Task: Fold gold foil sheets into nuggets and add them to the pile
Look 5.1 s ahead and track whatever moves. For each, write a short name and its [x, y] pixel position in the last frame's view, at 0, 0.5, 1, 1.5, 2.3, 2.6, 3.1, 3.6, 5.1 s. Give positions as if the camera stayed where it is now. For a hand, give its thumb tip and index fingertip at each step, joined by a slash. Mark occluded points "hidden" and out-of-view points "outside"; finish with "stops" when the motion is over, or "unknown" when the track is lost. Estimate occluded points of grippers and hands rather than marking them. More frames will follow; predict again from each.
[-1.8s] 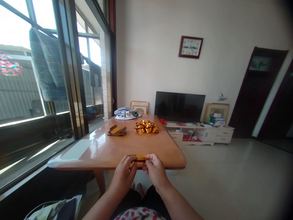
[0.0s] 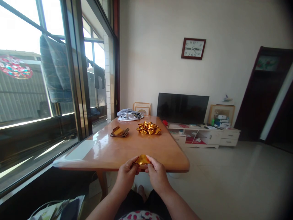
left hand: [140, 163]/[141, 157] [140, 163]/[141, 157] [140, 165]/[142, 159] [140, 166]/[142, 162] [138, 165]/[139, 164] [138, 165]/[139, 166] [138, 166]/[140, 165] [136, 159]/[140, 160] [141, 167]/[143, 161]
right hand: [148, 164]/[146, 155] [148, 163]/[146, 156] [148, 164]/[144, 161] [149, 163]/[146, 159] [149, 163]/[146, 164] [150, 163]/[147, 164] [151, 163]/[150, 169] stops

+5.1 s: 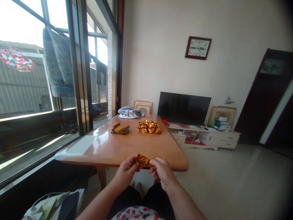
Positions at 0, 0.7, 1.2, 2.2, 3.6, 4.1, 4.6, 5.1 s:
left hand: [142, 164]/[143, 159] [138, 163]/[140, 160] [140, 166]/[145, 163] [139, 162]/[140, 155] [140, 166]/[139, 164] stops
right hand: [151, 161]/[151, 166] [144, 171]/[145, 154] [143, 175]/[142, 161] [146, 159]/[145, 160] [148, 163]/[146, 161] stops

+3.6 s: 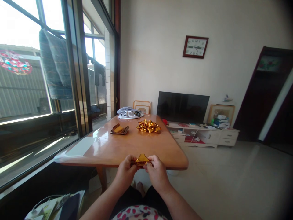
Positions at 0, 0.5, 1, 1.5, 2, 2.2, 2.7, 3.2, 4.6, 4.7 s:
folded gold foil nugget: [142, 159] [142, 161] [142, 162] [142, 163] [144, 164] [144, 165] [143, 162] [141, 161] [142, 159] [141, 161]
right hand: [147, 162]/[146, 161] [148, 163]/[145, 161] [148, 164]/[144, 161] [149, 163]/[146, 161] [152, 162]/[150, 158] [152, 164]/[149, 157] [152, 156]/[149, 162] [151, 156]/[147, 161] [150, 159]/[147, 155] [150, 159]/[147, 153]

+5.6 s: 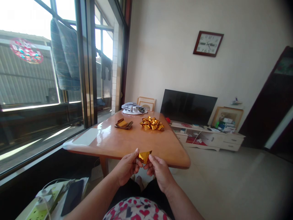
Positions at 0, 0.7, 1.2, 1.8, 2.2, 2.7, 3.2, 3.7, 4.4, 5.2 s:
folded gold foil nugget: [145, 157] [145, 154] [143, 140] [142, 138] [144, 137] [146, 132] [143, 132] [157, 127] [152, 128] [153, 128]
left hand: [139, 150]/[143, 161] [140, 147]/[142, 157] [139, 132]/[143, 136] [142, 130]/[144, 134] [145, 129]/[145, 135] [144, 124]/[146, 129] [140, 124]/[144, 129] [138, 120]/[138, 124] [124, 117]/[123, 119] [128, 123]/[129, 126]
right hand: [151, 155]/[146, 163] [153, 148]/[149, 153] [148, 138]/[147, 138] [147, 137]/[147, 135] [147, 135]/[147, 134] unknown

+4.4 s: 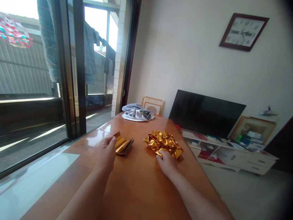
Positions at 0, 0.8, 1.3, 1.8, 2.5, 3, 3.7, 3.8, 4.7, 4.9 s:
gold foil sheet with white back: [120, 143] [117, 142] [117, 142] [128, 145] [147, 150] [153, 165] [157, 169] stops
left hand: [117, 138]/[116, 139] [125, 147]/[126, 150] [121, 147]/[122, 147] unknown
right hand: [159, 157]/[157, 155] [159, 178]/[157, 181] [162, 178]/[159, 182] [162, 178]/[159, 182] [164, 175]/[166, 158] [164, 174]/[162, 176] [165, 173]/[163, 172] [165, 173]/[163, 172] [164, 191]/[163, 191] [165, 186]/[165, 191]

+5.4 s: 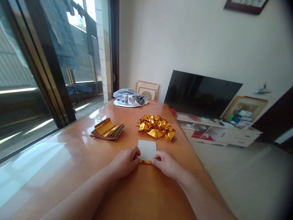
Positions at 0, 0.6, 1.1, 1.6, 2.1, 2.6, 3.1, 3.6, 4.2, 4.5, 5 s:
gold foil sheet with white back: [147, 152] [147, 152] [147, 152] [147, 152] [147, 152] [147, 152] [147, 153] [146, 153] [146, 152] [146, 149] [142, 146]
left hand: [137, 160]/[139, 158] [136, 161]/[138, 158] [134, 161]/[139, 155] [138, 156]/[138, 158] [139, 161]/[145, 159] [144, 167]/[146, 170] [144, 167]/[146, 171] [133, 164]/[136, 171] [130, 162]/[133, 169] [131, 155]/[133, 156] [143, 150]/[141, 151]
right hand: [153, 162]/[155, 164] [153, 163]/[156, 164] [153, 163]/[156, 163] [152, 163]/[156, 163] [152, 163]/[156, 162] [158, 164]/[163, 163] [154, 160]/[161, 163] [154, 163]/[161, 164] [156, 164]/[158, 163] [156, 161]/[158, 162] [147, 160]/[148, 161]

